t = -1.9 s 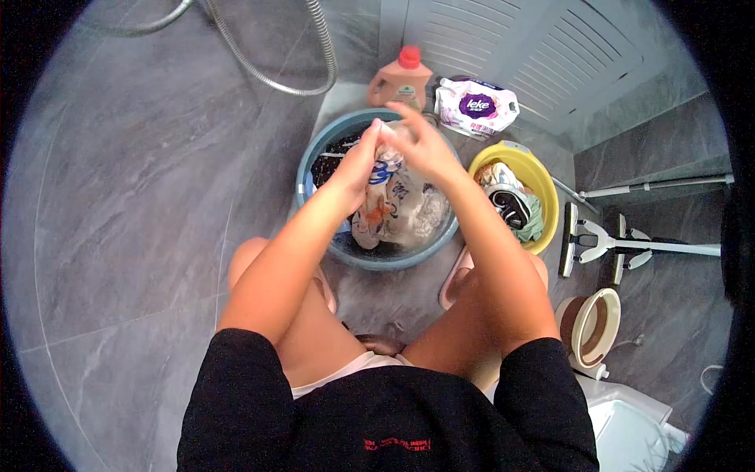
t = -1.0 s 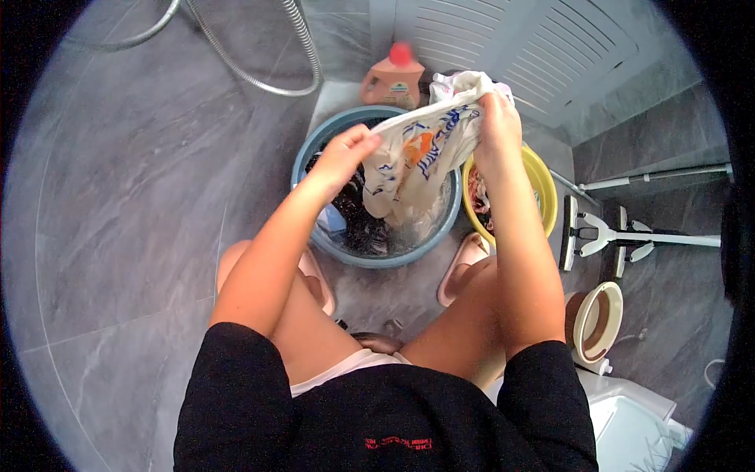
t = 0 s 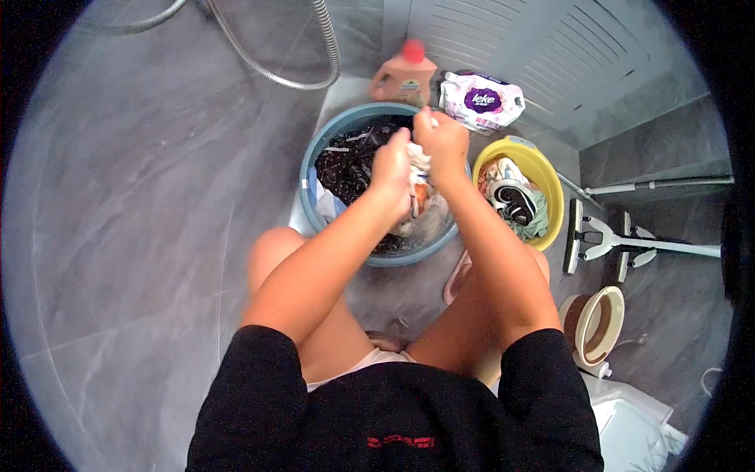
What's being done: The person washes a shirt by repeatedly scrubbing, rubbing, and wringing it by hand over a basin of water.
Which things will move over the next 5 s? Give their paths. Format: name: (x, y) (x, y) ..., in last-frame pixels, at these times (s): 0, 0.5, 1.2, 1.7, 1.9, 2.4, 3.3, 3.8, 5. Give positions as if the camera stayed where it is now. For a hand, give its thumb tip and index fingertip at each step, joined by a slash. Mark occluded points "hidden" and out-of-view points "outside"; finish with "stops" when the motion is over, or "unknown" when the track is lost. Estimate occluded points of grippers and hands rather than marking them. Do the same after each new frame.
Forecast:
white printed shirt: (419, 195) (401, 208) (398, 196) (406, 189) (418, 170) (375, 141) (410, 194) (406, 194) (405, 185)
left hand: (403, 129)/(421, 137) (383, 126)/(400, 136) (395, 116)/(418, 131) (383, 168)/(380, 162) (376, 156)/(375, 151) (356, 108)/(368, 122) (404, 138)/(415, 147) (394, 121)/(402, 145) (379, 120)/(387, 124)
right hand: (417, 113)/(418, 128) (394, 131)/(401, 145) (405, 125)/(395, 125) (418, 144)/(420, 146) (461, 112)/(455, 115) (364, 175)/(373, 163) (421, 124)/(419, 132) (392, 161)/(398, 146) (422, 134)/(412, 117)

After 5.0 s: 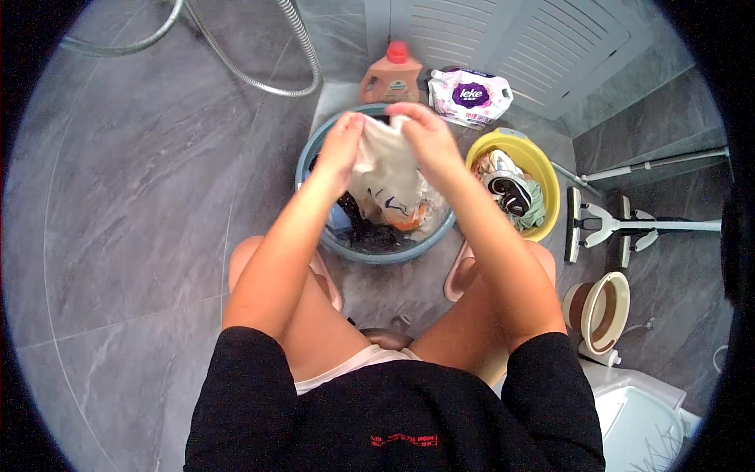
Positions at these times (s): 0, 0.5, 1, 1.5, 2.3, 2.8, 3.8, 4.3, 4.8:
white printed shirt: (389, 177) (420, 185) (418, 185) (361, 172) (379, 214) (395, 208) (373, 170) (362, 163) (385, 185)
left hand: (360, 118)/(369, 121) (362, 110)/(362, 126) (354, 117)/(358, 137) (333, 106)/(346, 114) (364, 126)/(376, 132) (379, 117)/(390, 127) (345, 104)/(367, 110) (307, 83)/(333, 87) (363, 111)/(387, 120)
right hand: (401, 127)/(391, 111) (337, 150)/(353, 163) (344, 148)/(358, 165) (367, 183)/(371, 147) (349, 151)/(368, 157) (375, 119)/(383, 131) (391, 116)/(382, 117) (364, 142)/(364, 139) (360, 117)/(372, 123)

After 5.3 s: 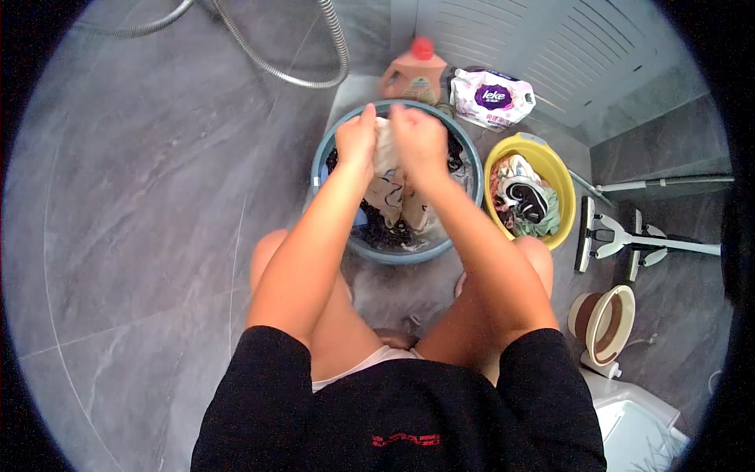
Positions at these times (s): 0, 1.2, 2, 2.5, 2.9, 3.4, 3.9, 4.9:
white printed shirt: (392, 183) (421, 193) (420, 183) (424, 225) (431, 215) (432, 196) (431, 188) (434, 184)
left hand: (367, 103)/(382, 115) (416, 131)/(434, 149) (414, 166)/(410, 154) (399, 124)/(419, 137) (417, 131)/(433, 138) (429, 137)/(445, 146) (430, 124)/(450, 136) (418, 121)/(435, 130)
right hand: (396, 106)/(395, 127) (443, 118)/(443, 135) (435, 133)/(437, 120) (393, 156)/(409, 151) (420, 133)/(424, 137) (442, 124)/(448, 134) (443, 128)/(448, 129) (442, 109)/(442, 108)

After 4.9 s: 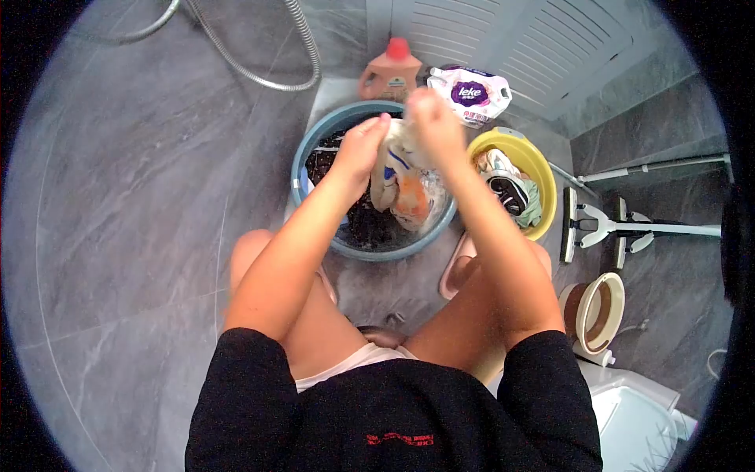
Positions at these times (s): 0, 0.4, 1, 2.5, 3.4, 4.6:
white printed shirt: (405, 177) (406, 204) (386, 225) (381, 198) (387, 183) (412, 175)
left hand: (386, 117)/(405, 126) (396, 129)/(413, 137) (369, 121)/(381, 135) (344, 102)/(365, 112) (362, 113)/(379, 121) (346, 115)/(369, 130)
right hand: (409, 104)/(410, 103) (410, 101)/(409, 125) (352, 153)/(363, 162) (359, 149)/(370, 142) (397, 106)/(400, 115) (350, 148)/(368, 156)

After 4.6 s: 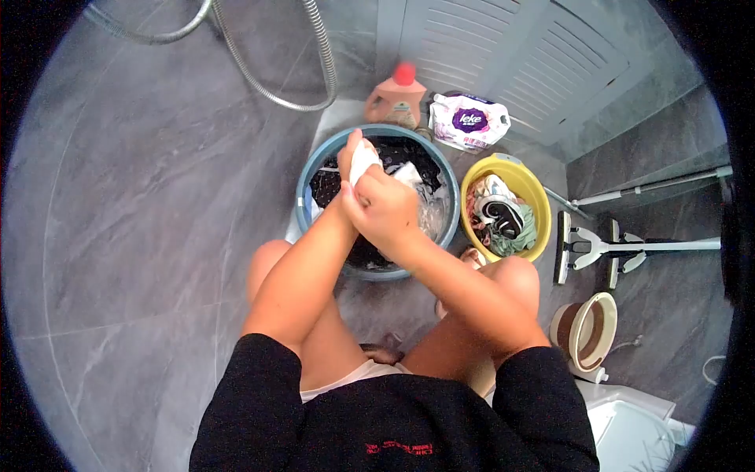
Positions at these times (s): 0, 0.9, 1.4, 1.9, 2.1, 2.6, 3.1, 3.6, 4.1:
white printed shirt: (419, 198) (382, 226) (413, 207) (413, 192) (396, 207) (387, 213) (385, 214) (377, 217) (392, 216)
left hand: (358, 139)/(379, 154) (369, 144)/(377, 159) (415, 197)/(410, 186) (363, 163)/(365, 158) (358, 183)/(355, 182) (367, 205)/(363, 185) (375, 214)/(375, 197) (357, 201)/(354, 194) (385, 201)/(376, 187)
right hand: (364, 170)/(379, 180) (373, 184)/(389, 190) (458, 123)/(459, 144) (455, 144)/(461, 159) (446, 169)/(452, 178) (411, 195)/(419, 175) (383, 213)/(386, 194) (390, 214)/(397, 193) (393, 205)/(398, 191)

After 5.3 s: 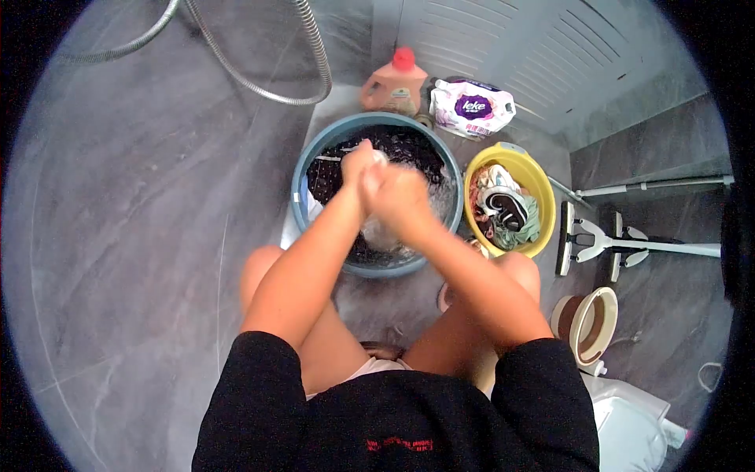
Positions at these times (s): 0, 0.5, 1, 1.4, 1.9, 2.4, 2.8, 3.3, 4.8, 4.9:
white printed shirt: (383, 230) (389, 242) (414, 221) (421, 216) (406, 220) (380, 231) (399, 225) (401, 201) (382, 217) (415, 238)
left hand: (376, 143)/(390, 154) (381, 150)/(390, 168) (401, 158)/(415, 169) (415, 157)/(430, 169) (403, 152)/(417, 160) (368, 144)/(377, 156) (383, 153)/(400, 166) (355, 133)/(382, 132) (372, 127)/(385, 137) (388, 137)/(402, 145)
right hand: (380, 157)/(388, 168) (389, 157)/(394, 167) (418, 139)/(418, 154) (427, 135)/(427, 151) (417, 136)/(421, 150) (381, 182)/(393, 191) (406, 155)/(411, 166) (420, 137)/(427, 143) (390, 180)/(406, 182) (397, 165)/(405, 175)

